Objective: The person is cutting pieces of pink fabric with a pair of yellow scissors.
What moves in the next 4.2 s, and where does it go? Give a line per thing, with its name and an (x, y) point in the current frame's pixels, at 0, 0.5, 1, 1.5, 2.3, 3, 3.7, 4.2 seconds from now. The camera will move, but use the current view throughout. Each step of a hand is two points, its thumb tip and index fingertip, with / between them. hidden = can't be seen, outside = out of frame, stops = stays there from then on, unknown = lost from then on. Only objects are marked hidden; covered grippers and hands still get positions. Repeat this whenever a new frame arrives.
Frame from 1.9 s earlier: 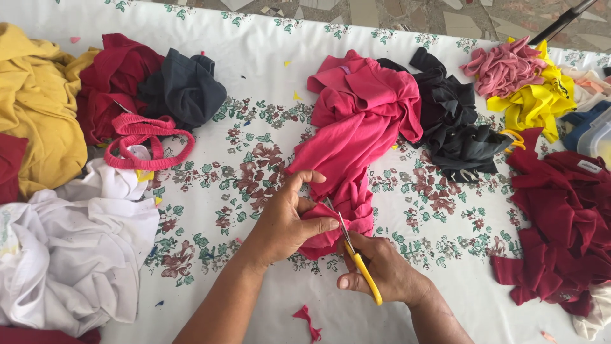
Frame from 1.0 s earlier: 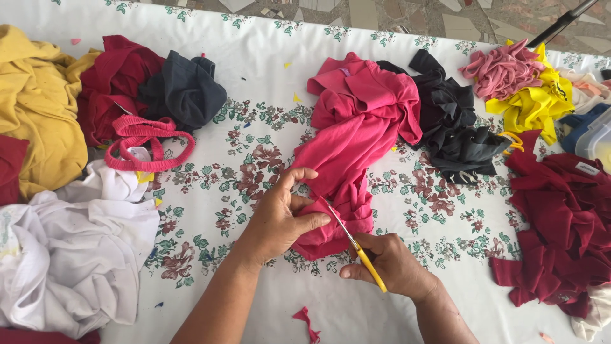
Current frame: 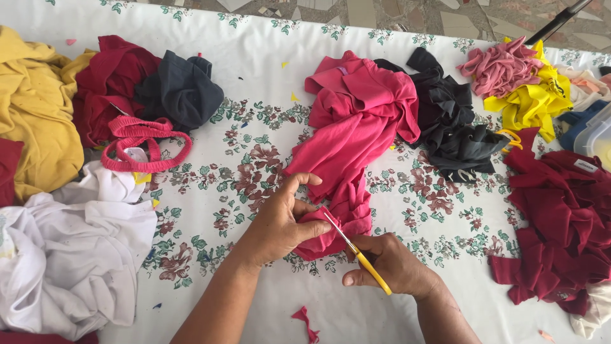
yellow-handled scissors: (356, 252) (360, 252) (364, 249) (369, 244) (340, 245) stops
left hand: (324, 230)/(320, 182) (328, 231)/(324, 187) (319, 221)/(315, 185) (323, 212)/(309, 173) (313, 192)/(275, 149) (330, 204)/(299, 162) (324, 201)/(296, 162) (330, 205)/(306, 163)
right hand: (342, 284)/(355, 267) (347, 287)/(355, 264) (352, 281)/(368, 265) (355, 277)/(366, 264) (319, 264)/(328, 265) (314, 261)/(325, 257) (315, 261)/(332, 259) (314, 263)/(331, 255)

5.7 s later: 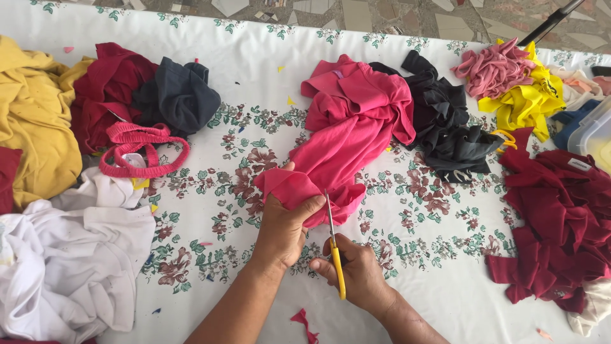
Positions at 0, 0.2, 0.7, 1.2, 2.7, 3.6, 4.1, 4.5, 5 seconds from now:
yellow-handled scissors: (333, 246) (337, 243) (338, 245) (338, 242) (340, 239) (344, 236) (383, 217) (374, 229) (369, 237)
left hand: (318, 203)/(295, 163) (315, 204)/(291, 162) (324, 207)/(298, 163) (318, 205)/(294, 165) (322, 211)/(301, 167) (320, 213)/(303, 168) (344, 219)/(331, 188) (336, 236)/(338, 207) (338, 248)/(342, 242)
right hand: (312, 267)/(327, 261) (316, 260)/(329, 260) (313, 264)/(327, 253) (317, 264)/(333, 259) (318, 258)/(345, 250) (324, 256)/(349, 247) (352, 232)/(355, 218) (350, 249)/(348, 228) (346, 259)/(345, 237)

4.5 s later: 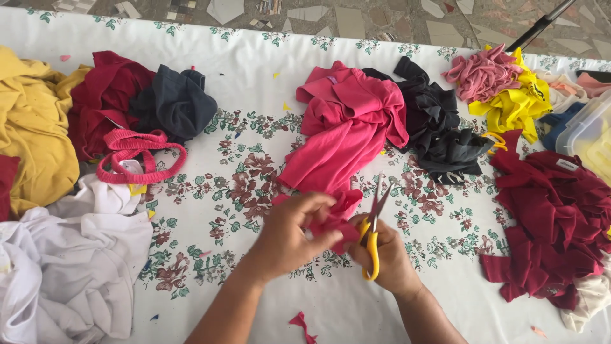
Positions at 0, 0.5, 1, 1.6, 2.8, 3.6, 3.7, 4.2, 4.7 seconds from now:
yellow-handled scissors: (371, 230) (367, 238) (388, 216) (397, 224) (385, 255) (386, 224) (386, 223) (386, 224) (354, 248)
left hand: (334, 237)/(336, 208) (336, 249)/(340, 243) (345, 227)/(345, 223) (341, 221)/(344, 213) (331, 222)/(343, 222) (339, 228)/(334, 199) (339, 227)/(331, 197) (339, 228)/(329, 195) (324, 228)/(319, 189)
right hand: (348, 250)/(345, 229) (344, 260)/(343, 238) (358, 231)/(359, 221) (361, 230)/(381, 194) (354, 244)/(361, 217) (351, 236)/(354, 215) (350, 236)/(354, 214) (349, 236)/(357, 212) (336, 280)/(342, 232)

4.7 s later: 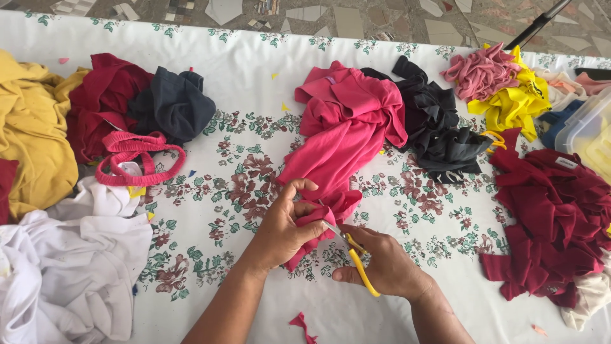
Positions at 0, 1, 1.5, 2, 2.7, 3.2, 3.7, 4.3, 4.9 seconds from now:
yellow-handled scissors: (351, 248) (350, 242) (347, 241) (346, 236) (347, 233) (345, 232) (357, 234) (388, 218) (390, 219)
left hand: (321, 229)/(316, 190) (319, 226)/(310, 185) (323, 227)/(313, 194) (329, 221)/(328, 208) (327, 213)/(331, 211) (325, 213)/(329, 212) (332, 220)/(334, 220) (328, 233)/(339, 224) (338, 223)/(349, 221)
right hand: (333, 281)/(340, 232) (335, 272)/(345, 234) (330, 271)/(342, 228) (328, 263)/(342, 222) (328, 256)/(345, 221) (324, 252)/(345, 221) (339, 243)/(354, 209) (358, 224)/(364, 206) (358, 231)/(363, 214)

